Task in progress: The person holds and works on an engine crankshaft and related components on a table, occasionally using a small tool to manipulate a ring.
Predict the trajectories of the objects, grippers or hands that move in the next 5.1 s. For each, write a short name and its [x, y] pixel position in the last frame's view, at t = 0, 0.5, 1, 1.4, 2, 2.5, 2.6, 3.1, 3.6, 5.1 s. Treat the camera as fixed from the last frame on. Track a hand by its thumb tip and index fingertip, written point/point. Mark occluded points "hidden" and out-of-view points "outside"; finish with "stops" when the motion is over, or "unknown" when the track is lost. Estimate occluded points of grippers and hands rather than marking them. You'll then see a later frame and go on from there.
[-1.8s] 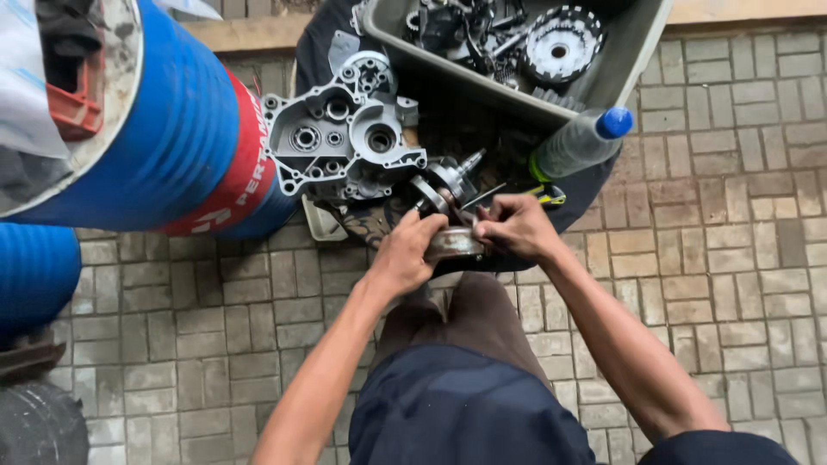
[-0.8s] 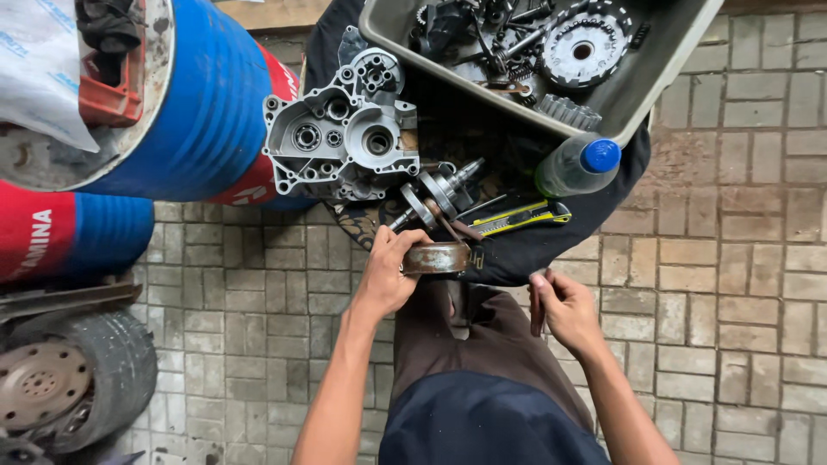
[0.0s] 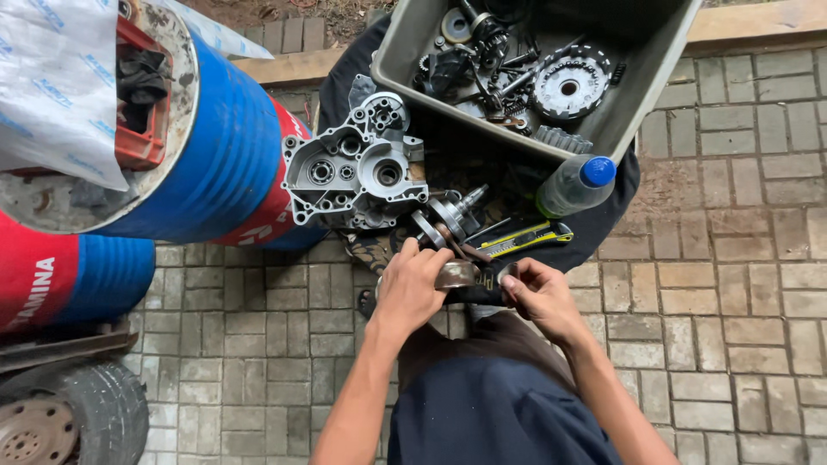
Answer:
folded reddish sandpaper strip: [507, 279] [445, 270] [482, 270] [481, 267] [480, 262] [493, 270] [476, 268] [493, 275] [484, 272] [485, 243]
left hand: [438, 280]/[447, 263] [451, 277]/[451, 262] [474, 279]/[461, 262] [473, 280]/[459, 263] [474, 277]/[458, 262] [478, 273]/[465, 265] [469, 274]/[464, 266] [472, 277]/[463, 266] [473, 277]/[462, 265] [469, 290]/[446, 251]
right hand: [505, 277]/[509, 283] [442, 269]/[454, 261] [479, 276]/[499, 269] [463, 276]/[484, 263] [463, 273]/[475, 235] [477, 283]/[482, 249] [455, 281]/[461, 239] [477, 286]/[483, 243] [472, 284]/[485, 261] [480, 249]/[495, 268]

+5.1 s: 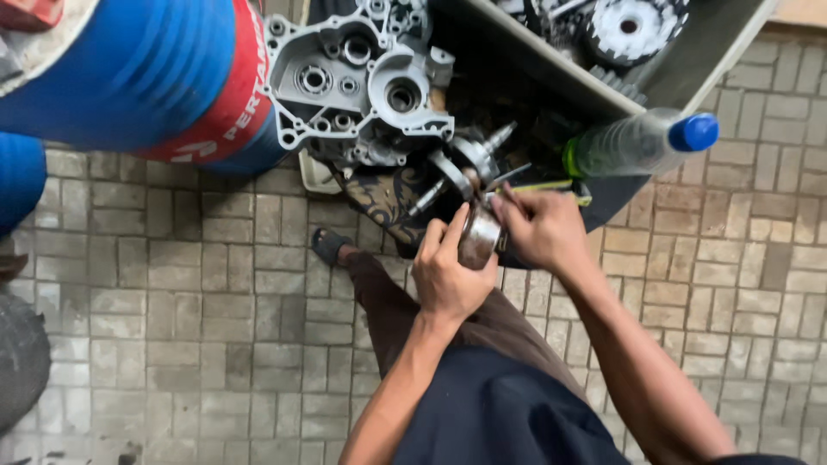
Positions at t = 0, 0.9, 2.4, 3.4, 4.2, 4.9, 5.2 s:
folded reddish sandpaper strip: [508, 200] [484, 213] [475, 219] [489, 203] [478, 209] [475, 213] [475, 217]
left hand: [485, 252]/[467, 205] [484, 245]/[466, 205] [474, 234]/[469, 204] [483, 244]/[468, 204] [480, 246]/[470, 206] [481, 240]/[471, 202] [484, 240]/[473, 203]
right hand: [502, 207]/[515, 229] [488, 208]/[500, 229] [478, 223]/[490, 238] [492, 210]/[501, 218] [482, 216]/[477, 219] [477, 222]/[479, 227] [476, 224]/[483, 232]

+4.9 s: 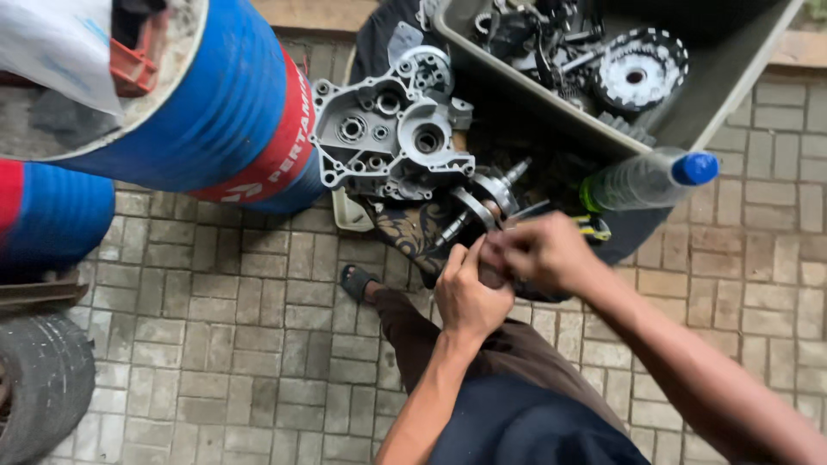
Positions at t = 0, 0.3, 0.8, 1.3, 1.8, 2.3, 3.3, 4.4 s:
folded reddish sandpaper strip: [495, 245] [495, 249] [500, 241] [499, 227] [500, 221] [498, 226] [484, 238] [495, 225]
left hand: [501, 270]/[491, 235] [504, 270]/[493, 236] [504, 272]/[489, 234] [503, 271]/[490, 233] [505, 274]/[491, 233] [504, 274]/[489, 235] [502, 273]/[488, 256] [511, 274]/[495, 253]
right hand: [497, 254]/[499, 258] [496, 255]/[503, 263] [508, 236]/[507, 248] [506, 232]/[520, 243] [502, 226]/[519, 235] [499, 231]/[518, 235] [488, 244]/[496, 238] [496, 224]/[506, 226]

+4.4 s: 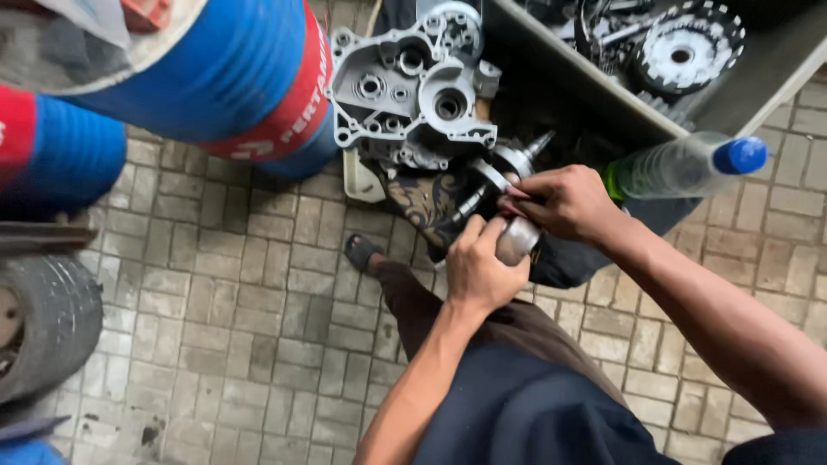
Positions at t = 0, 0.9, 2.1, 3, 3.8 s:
round metal flywheel rotor: [516, 242] [493, 245] [521, 242] stops
folded reddish sandpaper strip: [512, 203] [491, 233] [591, 239] [616, 263] [550, 224]
left hand: [522, 255]/[509, 231] [504, 248]/[494, 239] [513, 266]/[529, 220] [520, 267]/[536, 234] [521, 276]/[525, 213]
right hand: [513, 201]/[522, 205] [488, 235]/[522, 235] [591, 249]/[609, 250] [618, 274]/[622, 238] [542, 221]/[538, 220]

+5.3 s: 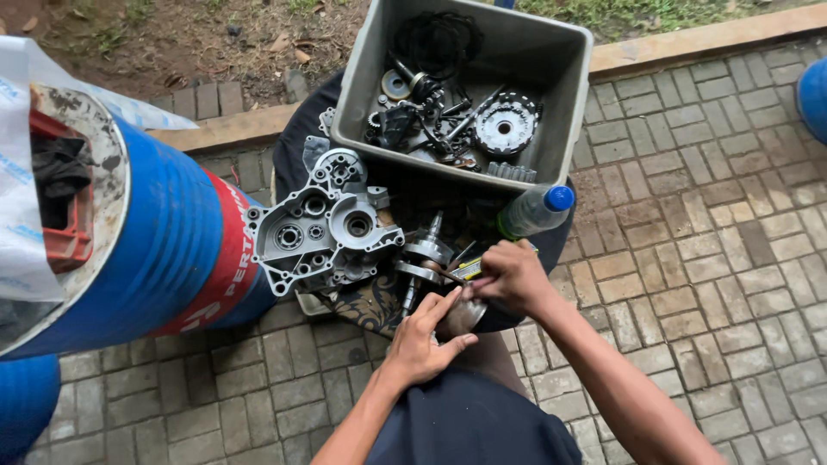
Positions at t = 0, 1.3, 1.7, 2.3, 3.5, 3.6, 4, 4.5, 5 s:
folded reddish sandpaper strip: [470, 288] [474, 289] [458, 315] [469, 303] [459, 299] [461, 297] [459, 291] [462, 292] [467, 289]
right hand: [466, 289]/[498, 279] [472, 285]/[491, 288] [456, 321]/[479, 313] [466, 299]/[478, 298] [469, 305]/[475, 297] [458, 299]/[478, 291] [456, 291]/[466, 287] [462, 292]/[481, 286] [460, 290]/[487, 283]

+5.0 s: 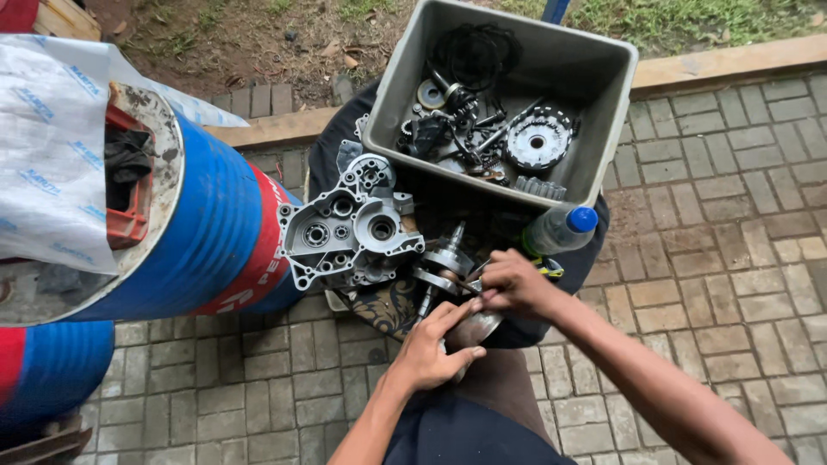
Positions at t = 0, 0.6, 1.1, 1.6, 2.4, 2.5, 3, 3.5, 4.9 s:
folded reddish sandpaper strip: [481, 301] [470, 326] [467, 322] [514, 297] [523, 342] [521, 344] [516, 310] [494, 313] [478, 327]
right hand: [473, 302]/[501, 296] [466, 327]/[489, 312] [460, 329]/[475, 312] [503, 296]/[542, 293] [543, 315]/[517, 323] [540, 318]/[517, 324] [515, 311]/[500, 298] [492, 317]/[481, 300] [482, 322]/[468, 314]

